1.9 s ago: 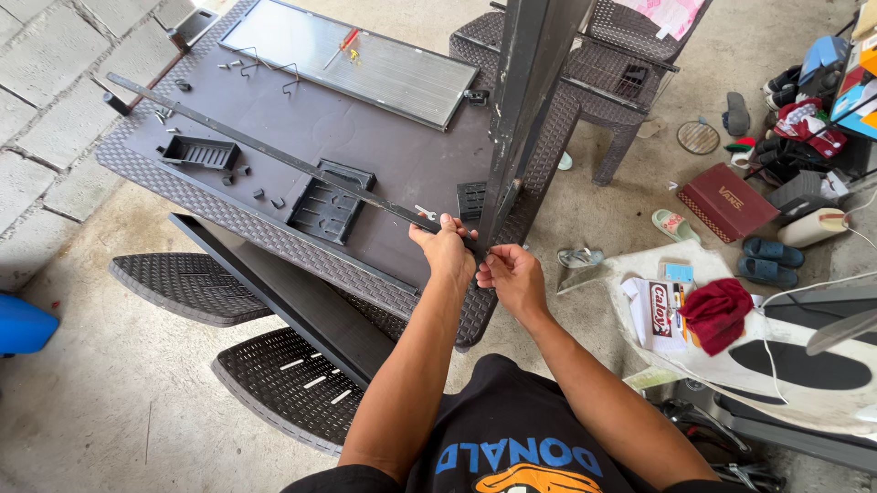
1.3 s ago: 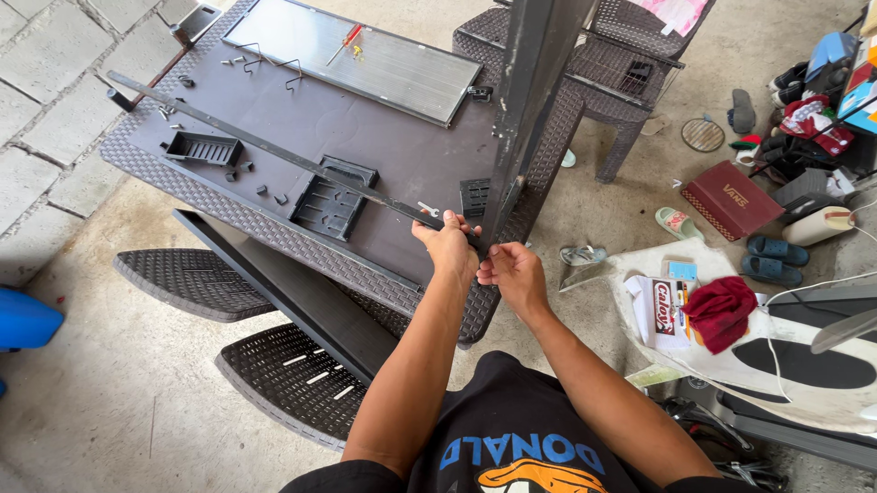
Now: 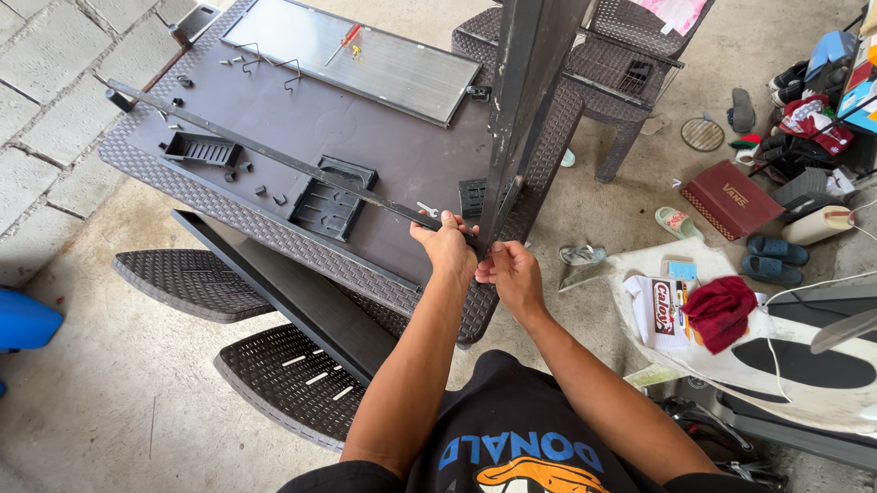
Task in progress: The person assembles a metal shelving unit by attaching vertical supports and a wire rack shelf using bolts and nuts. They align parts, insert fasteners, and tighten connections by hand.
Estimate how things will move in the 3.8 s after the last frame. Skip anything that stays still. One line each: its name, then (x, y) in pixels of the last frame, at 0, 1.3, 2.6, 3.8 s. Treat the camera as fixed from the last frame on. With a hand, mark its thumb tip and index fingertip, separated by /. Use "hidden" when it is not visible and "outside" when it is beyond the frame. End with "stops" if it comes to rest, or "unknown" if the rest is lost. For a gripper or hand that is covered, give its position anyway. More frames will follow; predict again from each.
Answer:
long thin black metal bar: (289, 163) (313, 177) (318, 185) (300, 186)
black metal side panel with legs: (536, 75) (516, 66) (454, 57) (400, 68)
left hand: (448, 212)/(424, 211) (443, 213)/(424, 213) (428, 209)/(414, 209) (415, 211)/(398, 209)
right hand: (495, 244)/(487, 251) (472, 253)/(476, 228) (457, 247)/(463, 224) (454, 261)/(458, 238)

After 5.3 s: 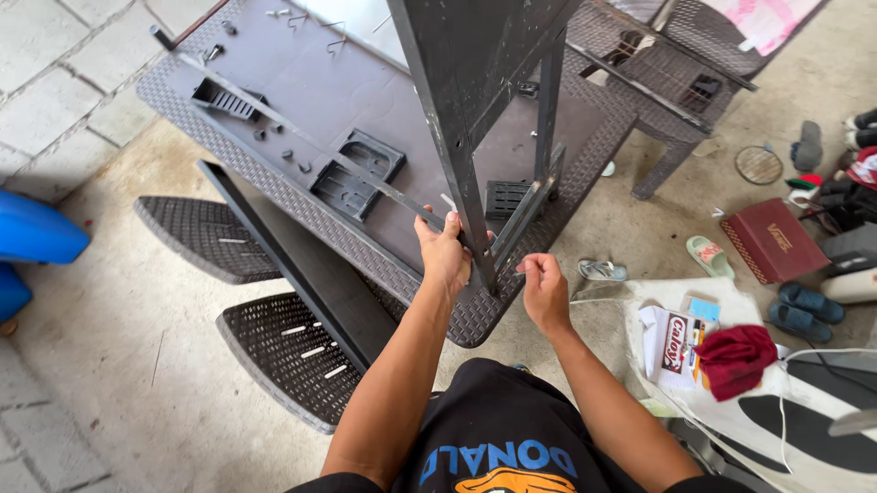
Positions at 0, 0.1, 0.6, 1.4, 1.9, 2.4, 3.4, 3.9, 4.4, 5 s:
long thin black metal bar: (318, 145) (314, 142) (330, 144) (319, 134) (324, 153) (330, 155) (329, 153) (336, 148) stops
black metal side panel with legs: (491, 75) (501, 73) (533, 71) (561, 88) (570, 90) (582, 93) (577, 101) (589, 101) (606, 105) (587, 100)
small silver hex key: hidden hidden (508, 263) (513, 269) (511, 286) (534, 257) (512, 278) (525, 265) (528, 276) (523, 276)
left hand: (454, 214)/(432, 205) (457, 214)/(435, 206) (467, 218)/(441, 207) (479, 224)/(451, 212) (479, 227)/(452, 217) stops
right hand: (529, 262)/(527, 262) (530, 258)/(526, 256) (510, 270)/(510, 259) (513, 276)/(516, 268) (514, 288)/(517, 266) (524, 258)/(521, 255) (518, 295)/(514, 269) (528, 261)/(538, 256) (536, 278)/(530, 263) (524, 283)/(519, 278)

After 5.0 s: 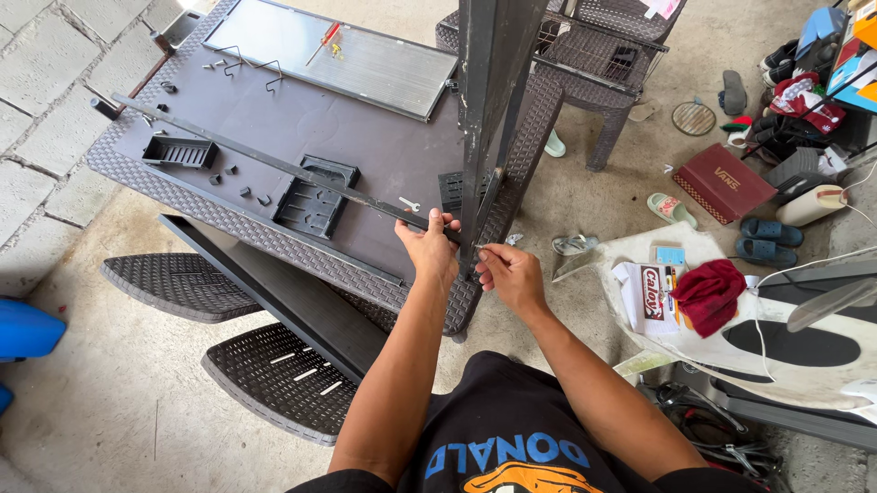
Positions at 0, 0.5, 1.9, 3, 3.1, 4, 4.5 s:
black metal side panel with legs: (497, 75) (493, 81) (477, 73) (487, 65) (485, 65) (480, 67) (471, 65)
right hand: (481, 252)/(476, 250) (477, 256)/(474, 253) (473, 241)/(470, 238) (476, 243)/(478, 243) (471, 241)/(476, 249) (475, 241)/(468, 250) (461, 260)/(470, 250)

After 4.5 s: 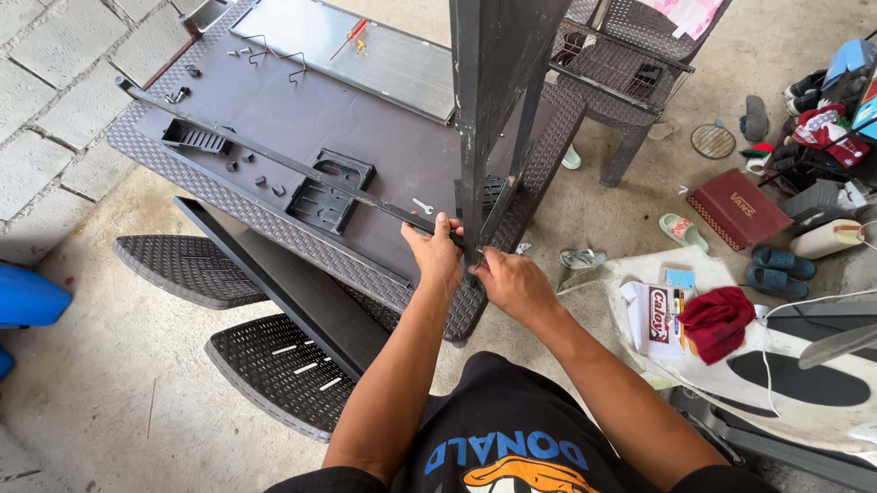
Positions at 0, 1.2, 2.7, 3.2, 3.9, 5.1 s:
long thin black metal bar: (293, 166) (300, 153) (299, 150) (302, 145) (309, 162) (311, 174)
black metal side panel with legs: (500, 75) (528, 72) (535, 71) (531, 75) (467, 63) (428, 59)
small silver hex key: (481, 251) (487, 251) (483, 255) (485, 252) (454, 244) (444, 241)
left hand: (443, 215)/(420, 210) (447, 214)/(424, 208) (450, 215)/(424, 208) (445, 212)/(421, 204) (425, 206)/(407, 202) (414, 203)/(397, 203)
right hand: (475, 269)/(484, 260) (482, 258)/(488, 237) (483, 255)/(476, 273) (486, 253)/(476, 264) (456, 246)/(448, 252) (446, 244)/(441, 253)

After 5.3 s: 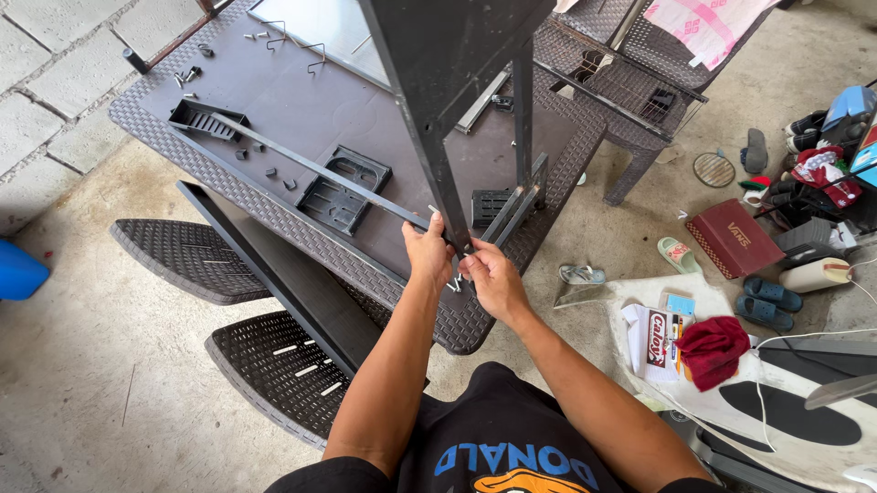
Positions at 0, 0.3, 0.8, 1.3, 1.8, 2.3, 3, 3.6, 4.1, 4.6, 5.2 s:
black metal side panel with legs: (456, 68) (455, 68) (470, 82) (470, 82) (470, 82) (470, 82) hidden hidden hidden hidden hidden
small silver hex key: (467, 255) (470, 255) (466, 265) (384, 302) (109, 445) outside outside (34, 62) (126, 36) hidden hidden
left hand: (437, 214)/(418, 212) (436, 215)/(417, 214) (423, 240)/(434, 249) outside outside outside outside outside outside/(47, 6) (113, 3)/(121, 9) (161, 7)/(164, 15)
right hand: (469, 258)/(463, 265) (472, 256)/(464, 263) (463, 270)/(464, 270) (383, 311)/(383, 315) (112, 462)/(124, 466) outside outside (25, 62)/(35, 65) (123, 36)/(129, 35) (158, 30)/(171, 34) (163, 31)/(172, 36)

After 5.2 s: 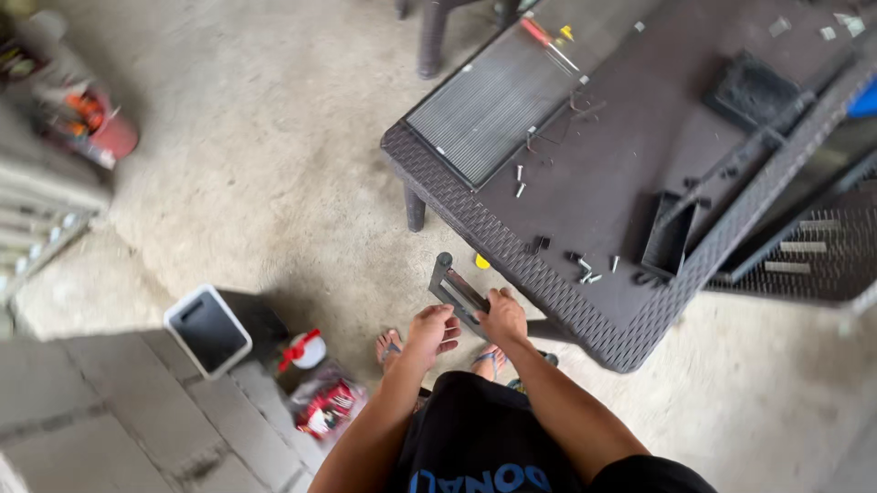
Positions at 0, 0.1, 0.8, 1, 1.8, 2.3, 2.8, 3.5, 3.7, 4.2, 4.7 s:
black metal side panel with legs: (462, 294) (458, 298) (438, 275) (433, 266) (412, 225) (383, 137) (420, 3) outside (657, 11) (672, 36) (682, 38)
small silver hex key: hidden hidden (541, 312) (559, 323) (588, 351) (607, 368) (609, 367) (632, 332) (648, 324) hidden hidden
left hand: (449, 315)/(451, 318) (434, 307)/(437, 311) (382, 233)/(419, 243) (394, 217)/(417, 215) (464, 219)/(466, 226) (515, 239)/(496, 222) (595, 286)/(576, 219) (717, 301)/(718, 230) (733, 294)/(737, 237) (773, 269)/(778, 214) (763, 245)/(768, 197)
right hand: (478, 320)/(491, 306) (473, 316)/(486, 307) (501, 323)/(526, 324) (513, 329)/(544, 334) (587, 339)/(605, 329) (563, 354)/(587, 350) (570, 353)/(587, 352) (616, 315)/(623, 304) (635, 308)/(642, 300) (674, 296)/(671, 285) (670, 274)/(665, 267)

